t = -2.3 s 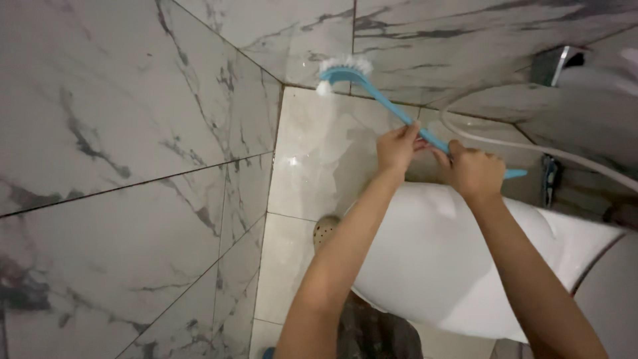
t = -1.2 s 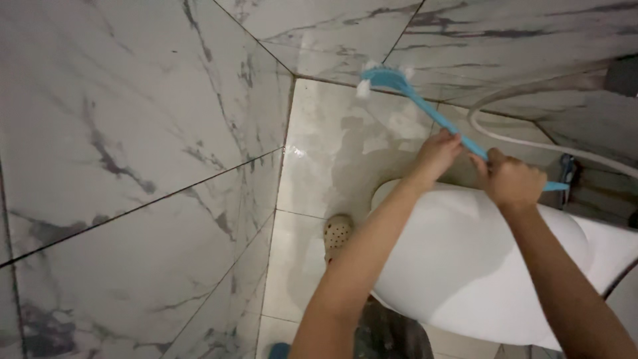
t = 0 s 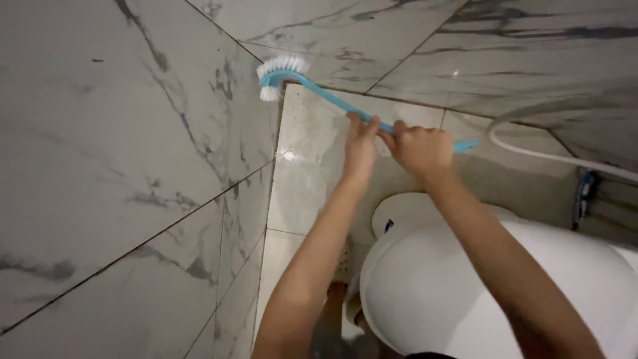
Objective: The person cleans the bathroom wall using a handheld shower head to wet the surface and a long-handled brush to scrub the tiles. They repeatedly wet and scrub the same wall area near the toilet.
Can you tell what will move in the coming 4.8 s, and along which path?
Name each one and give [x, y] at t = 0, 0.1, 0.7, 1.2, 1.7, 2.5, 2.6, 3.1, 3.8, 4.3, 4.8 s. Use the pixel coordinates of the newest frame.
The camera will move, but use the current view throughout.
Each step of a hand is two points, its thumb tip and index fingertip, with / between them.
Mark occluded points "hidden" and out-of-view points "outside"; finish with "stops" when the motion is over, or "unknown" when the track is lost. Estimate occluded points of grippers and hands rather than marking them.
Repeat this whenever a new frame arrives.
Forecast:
blue long-handled scrub brush: [363, 116] [362, 119] [455, 141] [458, 133] [444, 106] outside hidden [601, 91] outside outside outside
left hand: [377, 120]/[357, 114] [368, 117]/[361, 118] [470, 152]/[447, 134] [448, 115]/[450, 131] [433, 94]/[434, 102] outside outside [516, 118]/[519, 110] [577, 158]/[584, 98] outside outside
right hand: [382, 135]/[406, 140] [375, 133]/[398, 138] [473, 163]/[498, 170] [456, 144]/[481, 148] [447, 122]/[474, 125] unknown

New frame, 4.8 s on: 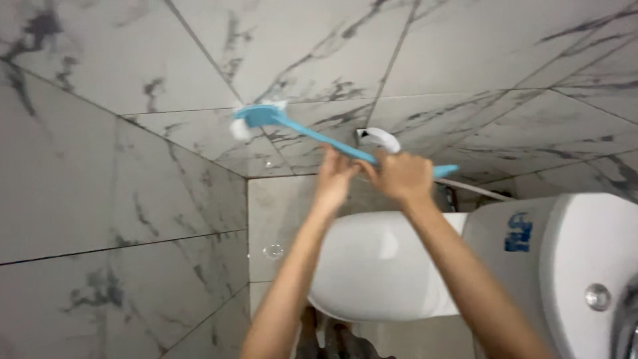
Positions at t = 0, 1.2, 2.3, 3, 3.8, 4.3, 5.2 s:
blue long-handled scrub brush: [343, 148] [352, 167] [357, 165] [437, 163] [390, 159] [327, 180] [362, 182]
left hand: [362, 168]/[343, 139] [356, 182]/[334, 154] [371, 188]/[346, 156] [435, 184]/[422, 149] [375, 173]/[367, 152] [325, 187]/[322, 172] [369, 208]/[357, 181]
right hand: [365, 166]/[385, 163] [362, 177]/[373, 168] [374, 179]/[390, 180] [447, 174]/[473, 176] [394, 167]/[420, 173] [331, 186]/[349, 187] [377, 197]/[395, 203]

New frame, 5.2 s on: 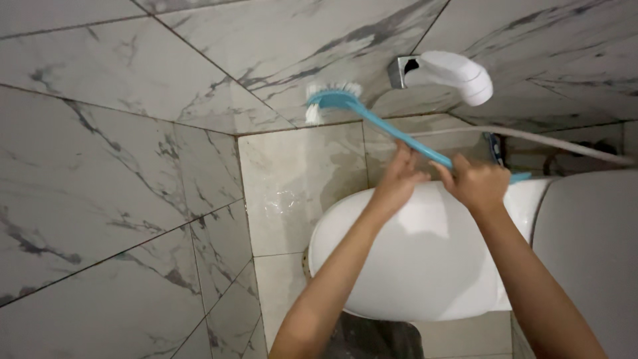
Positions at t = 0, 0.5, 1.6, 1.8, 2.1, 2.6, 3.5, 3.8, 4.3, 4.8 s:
blue long-handled scrub brush: [414, 144] [417, 155] [385, 155] [343, 157] [351, 156] [343, 157] [362, 172] [381, 251] hidden hidden
left hand: [425, 178]/[407, 142] [430, 177]/[415, 147] [392, 171]/[383, 151] [347, 169]/[344, 151] [355, 167]/[348, 151] [336, 158]/[340, 158] [344, 185]/[350, 177] [381, 255]/[392, 245] unknown
right hand: [434, 163]/[459, 172] [431, 177]/[454, 186] [397, 172]/[414, 173] [355, 170]/[370, 170] [360, 167]/[372, 168] [347, 165]/[355, 165] [382, 211]/[386, 204] [408, 316]/[400, 294] unknown

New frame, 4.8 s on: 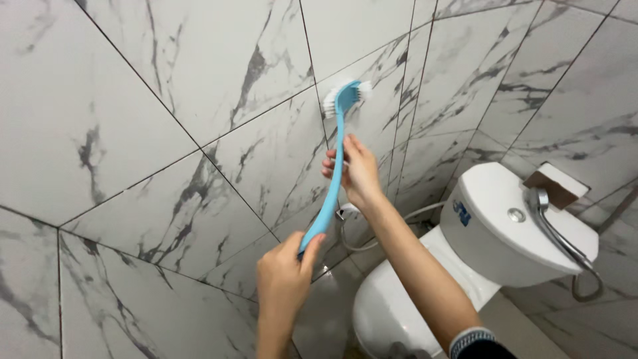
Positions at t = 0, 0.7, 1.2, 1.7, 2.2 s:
blue long-handled scrub brush: [339, 165] [364, 131] [352, 141] [352, 135] [399, 118]
left hand: [319, 239]/[307, 246] [340, 183]/[328, 185] [326, 202]/[315, 202] [334, 201]/[327, 202] [379, 163]/[369, 174]
right hand: [347, 144]/[341, 142] [372, 106]/[371, 100] [359, 114]/[356, 111] [355, 112]/[356, 102] [403, 95]/[397, 98]

